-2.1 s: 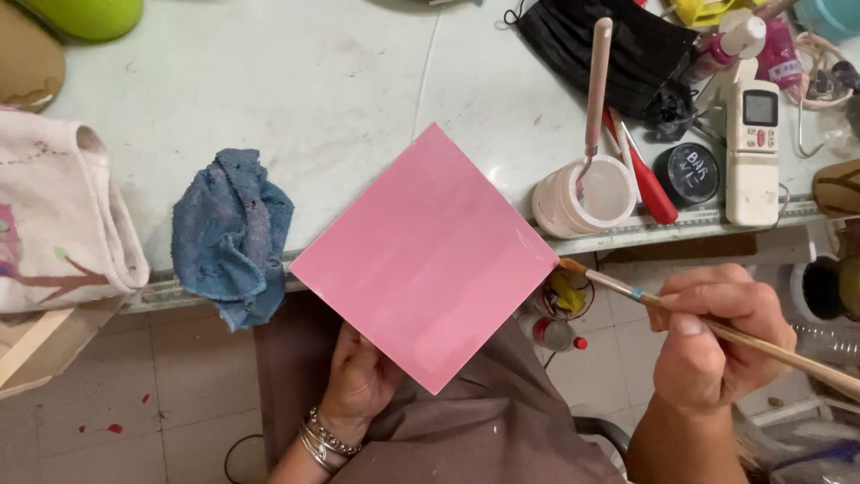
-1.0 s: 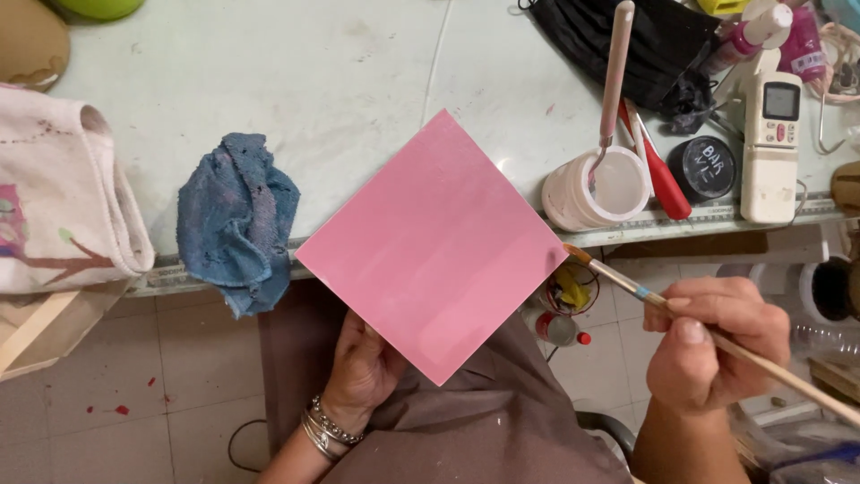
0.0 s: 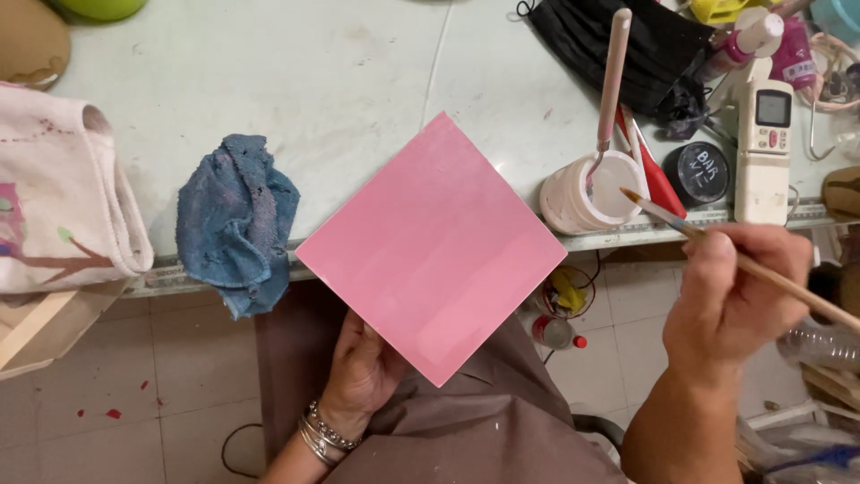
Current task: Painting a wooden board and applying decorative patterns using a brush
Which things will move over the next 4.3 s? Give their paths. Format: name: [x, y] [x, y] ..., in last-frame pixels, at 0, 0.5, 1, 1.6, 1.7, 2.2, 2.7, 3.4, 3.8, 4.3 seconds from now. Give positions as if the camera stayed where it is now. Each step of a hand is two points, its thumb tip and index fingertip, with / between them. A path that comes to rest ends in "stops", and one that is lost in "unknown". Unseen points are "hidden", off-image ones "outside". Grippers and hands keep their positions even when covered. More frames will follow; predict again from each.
paintbrush with wooden handle and blue band: [746, 262] [749, 274] [606, 406] [561, 438] [596, 406] [580, 424] [582, 425] [623, 387] [658, 368] [650, 369]
left hand: [378, 326]/[383, 289] [372, 320]/[381, 278] [371, 319]/[380, 273] [371, 316]/[378, 268] [369, 317]/[380, 270] [371, 316]/[383, 274] [371, 319]/[382, 272] [376, 322]/[380, 281] stops
right hand: [728, 237]/[713, 241] [739, 243]/[724, 242] [579, 390]/[573, 379] [549, 441]/[550, 431] [590, 393]/[596, 384] [567, 420]/[572, 409] [578, 413]/[578, 415] [591, 362]/[600, 355] [632, 326]/[621, 338] [616, 331]/[612, 326]

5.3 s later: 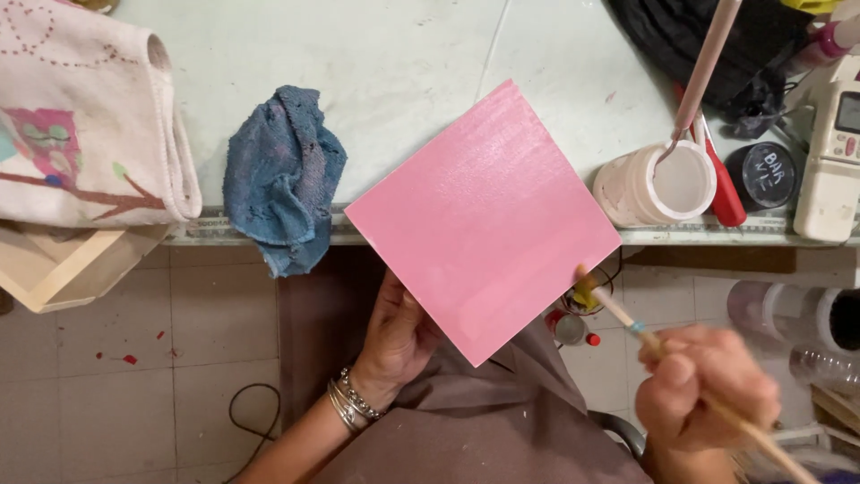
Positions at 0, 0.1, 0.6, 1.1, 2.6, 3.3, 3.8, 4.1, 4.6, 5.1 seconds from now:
pink wooden box: [485, 223] [484, 222] [484, 220] [483, 220] [476, 246] [550, 265] [558, 266] [555, 260] [476, 246] [459, 230]
paintbrush with wooden handle and blue band: [701, 394] [623, 430] [731, 399] [723, 389] [772, 444] outside outside outside outside [790, 216]
left hand: [415, 297]/[419, 252] [413, 297]/[419, 254] [410, 290]/[421, 246] [436, 325]/[435, 264] [486, 366]/[480, 299] [628, 350]/[636, 325] [646, 353]/[653, 330] [638, 350]/[642, 318] [504, 363]/[506, 314] [477, 343]/[460, 290]
right hand: [690, 363]/[749, 375] [607, 417]/[603, 405] [707, 376]/[671, 388] [701, 347]/[703, 348] [732, 373]/[678, 419] outside/[759, 460] [831, 480]/outside [839, 449]/outside outside [745, 191]/[746, 189]

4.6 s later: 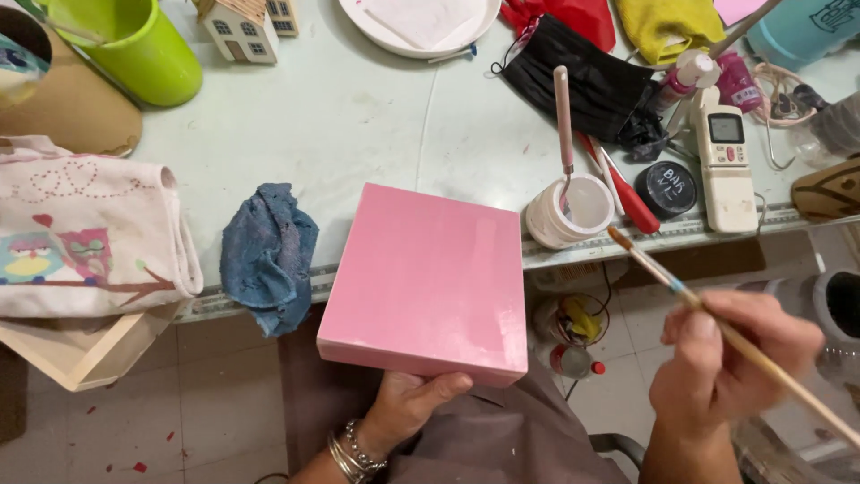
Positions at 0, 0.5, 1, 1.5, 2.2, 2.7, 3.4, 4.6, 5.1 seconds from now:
paintbrush with wooden handle and blue band: [739, 342] [653, 215] [690, 310] [548, 395] [598, 327] [565, 365] [571, 348] [658, 216] [589, 342]
left hand: [466, 378]/[463, 336] [447, 368]/[428, 325] [377, 355]/[399, 309] [373, 361]/[398, 314] [378, 362]/[400, 324] stops
right hand: [708, 310]/[729, 304] [618, 203]/[618, 201] [673, 296]/[672, 290] [525, 394]/[518, 373] [573, 308]/[582, 303] [533, 355]/[534, 342] [534, 331]/[543, 320] [624, 200]/[627, 202] [549, 325]/[556, 311]

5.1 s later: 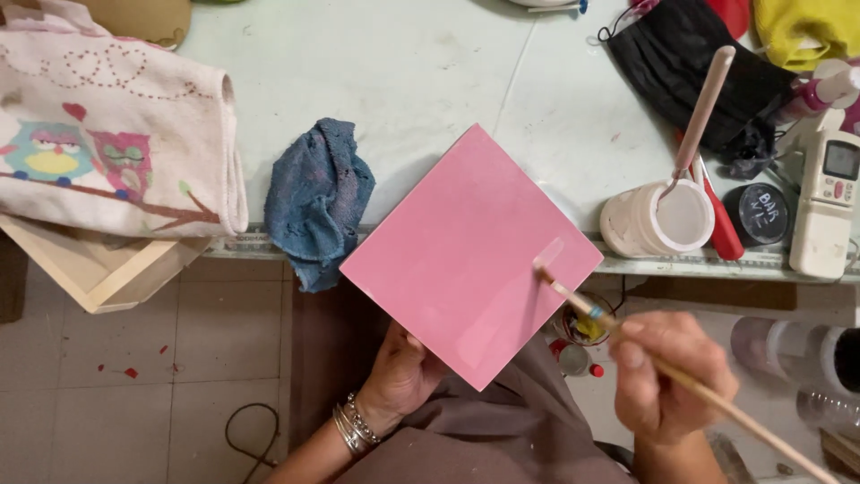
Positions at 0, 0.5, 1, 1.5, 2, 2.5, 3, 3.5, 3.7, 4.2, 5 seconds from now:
paintbrush with wooden handle and blue band: [679, 376] [629, 395] [609, 416] [611, 388] [660, 339] [636, 334] [662, 345] [679, 348] [574, 435] [585, 426] [619, 398]
left hand: [419, 342]/[437, 302] [417, 343]/[432, 301] [418, 342]/[435, 294] [416, 338]/[435, 300] [418, 339]/[435, 294] [418, 338]/[433, 290] [418, 339]/[432, 290] [414, 335]/[435, 289] [415, 339]/[434, 297] [414, 337]/[431, 288] [415, 336]/[432, 284]
right hand: [630, 346]/[642, 333] [590, 376]/[590, 357] [567, 392]/[561, 372] [589, 380]/[579, 356] [634, 311]/[642, 300] [599, 299]/[606, 291] [631, 313]/[646, 301] [660, 313]/[662, 308] [551, 418]/[553, 398] [573, 421]/[566, 392] [593, 382]/[611, 375]

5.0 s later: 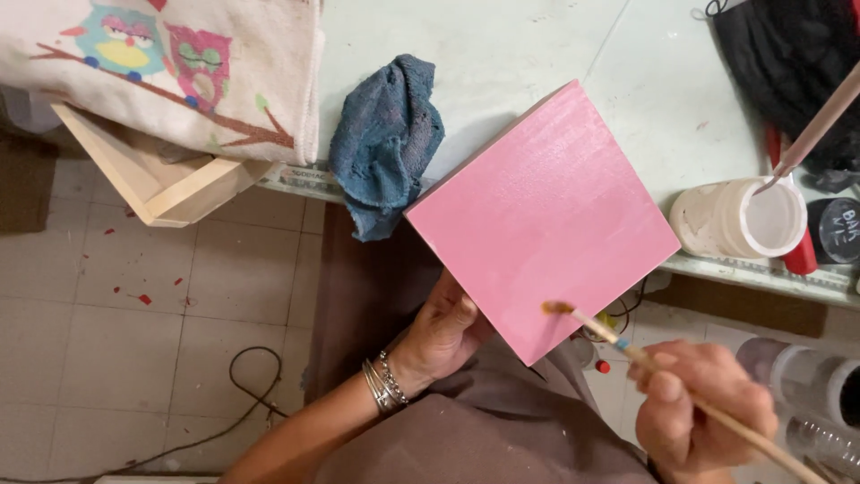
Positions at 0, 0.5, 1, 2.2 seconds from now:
paintbrush with wooden handle and blue band: [699, 401] [674, 438] [733, 388] [715, 416]
right hand: [671, 379]/[690, 375] [653, 427]/[648, 408] [700, 357]/[717, 356] [680, 398]/[665, 379]

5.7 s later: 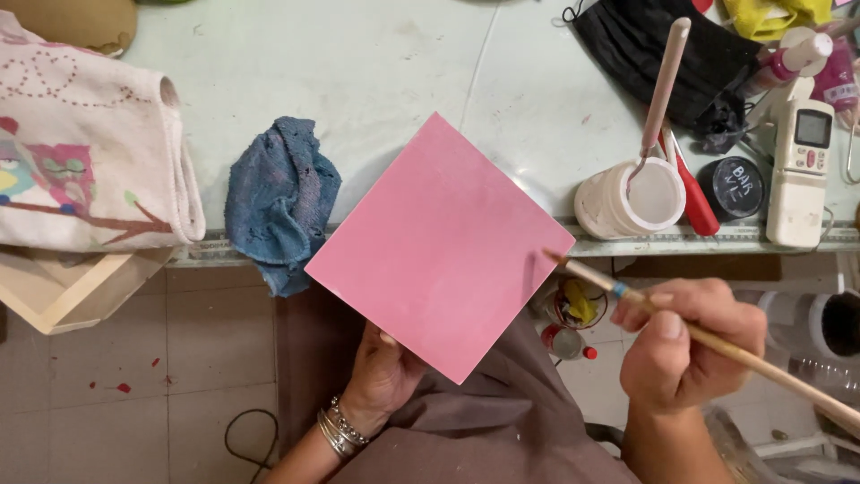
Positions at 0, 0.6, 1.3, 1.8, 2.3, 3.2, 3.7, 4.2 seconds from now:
paintbrush with wooden handle and blue band: [705, 339] [713, 313] [636, 386] [768, 339] [727, 223] [628, 381] [572, 430] [648, 365]
right hand: [666, 302]/[661, 296] [674, 286]/[679, 279] [613, 358]/[618, 346] [737, 310]/[730, 314] [698, 199]/[703, 199] [602, 364]/[612, 358] [568, 411]/[562, 389] [617, 351]/[624, 339]

